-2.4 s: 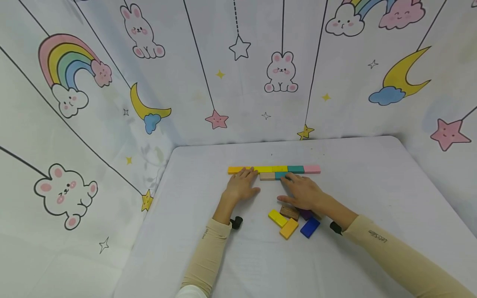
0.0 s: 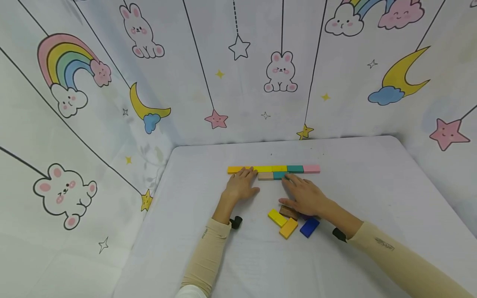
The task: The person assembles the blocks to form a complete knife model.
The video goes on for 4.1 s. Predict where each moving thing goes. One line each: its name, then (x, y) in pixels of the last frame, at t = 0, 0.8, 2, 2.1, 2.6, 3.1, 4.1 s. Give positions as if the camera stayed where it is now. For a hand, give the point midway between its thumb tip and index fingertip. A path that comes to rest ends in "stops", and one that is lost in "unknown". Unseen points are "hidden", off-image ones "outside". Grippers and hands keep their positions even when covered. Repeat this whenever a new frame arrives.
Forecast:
brown wooden block: (288, 213) (288, 213) (284, 208) (283, 208) (282, 203) (281, 195) (283, 191)
right hand: (283, 191) (288, 217) (280, 219) (280, 220) (278, 216) (276, 207) (276, 204)

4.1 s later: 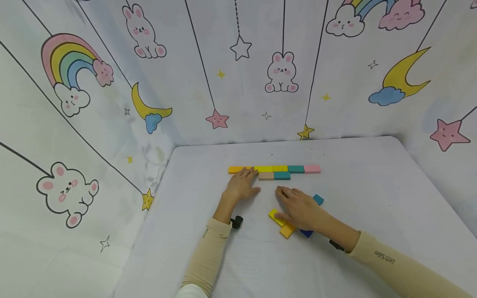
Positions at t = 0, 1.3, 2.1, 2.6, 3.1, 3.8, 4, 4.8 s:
brown wooden block: (283, 191) (291, 191) (297, 189) (299, 185) (299, 181) (298, 178) stops
right hand: (277, 204) (285, 204) (290, 201) (293, 198) (294, 193) (293, 189) stops

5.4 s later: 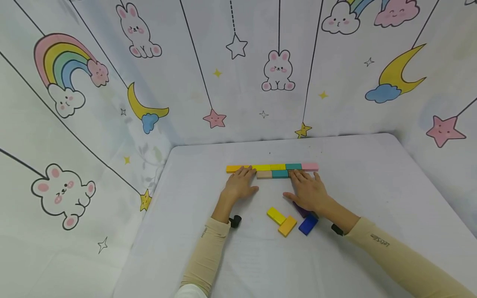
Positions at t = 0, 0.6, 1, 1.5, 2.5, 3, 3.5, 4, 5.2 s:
small light blue block: hidden hidden hidden hidden hidden hidden (309, 193) (309, 190) (309, 176)
right hand: (290, 184) (289, 184) (289, 184) (289, 184) (291, 184) (301, 196) (309, 205) (309, 205) (308, 191)

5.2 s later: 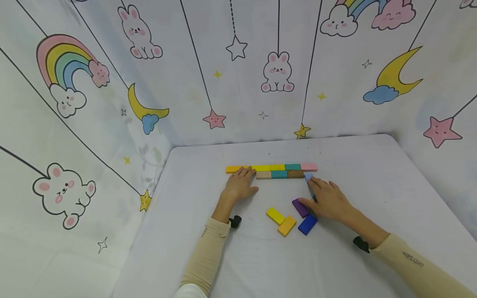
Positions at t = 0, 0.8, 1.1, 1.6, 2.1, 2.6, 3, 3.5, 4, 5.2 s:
purple block: (300, 208) (300, 208) (300, 208) (300, 208) (300, 208) (299, 207) (291, 203) (285, 200) (280, 195) (268, 187)
right hand: (307, 191) (304, 187) (305, 185) (301, 193) (300, 210) (296, 216) (288, 213) (282, 212) (277, 208) (266, 200)

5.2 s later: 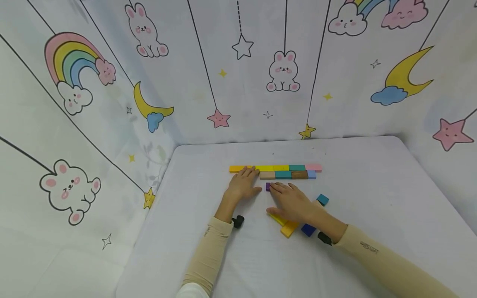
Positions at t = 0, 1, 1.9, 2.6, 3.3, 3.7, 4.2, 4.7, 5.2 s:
yellow block: (278, 219) (278, 219) (278, 219) (278, 219) (277, 215) (279, 213) (281, 206) (283, 202) (284, 198)
right hand: (270, 200) (264, 196) (267, 192) (279, 218) (276, 234) (273, 236) (275, 224) (277, 219) (278, 214)

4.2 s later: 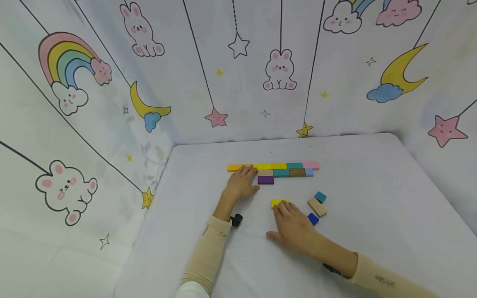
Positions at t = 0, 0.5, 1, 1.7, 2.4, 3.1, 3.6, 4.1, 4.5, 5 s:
yellow block: (279, 204) (280, 200) (281, 196) (282, 190) (281, 187) (282, 185) (282, 183) (281, 180) stops
right hand: (272, 222) (274, 217) (276, 212) (276, 207) (276, 203) (277, 201) (277, 200) (276, 196) (276, 195) (281, 201)

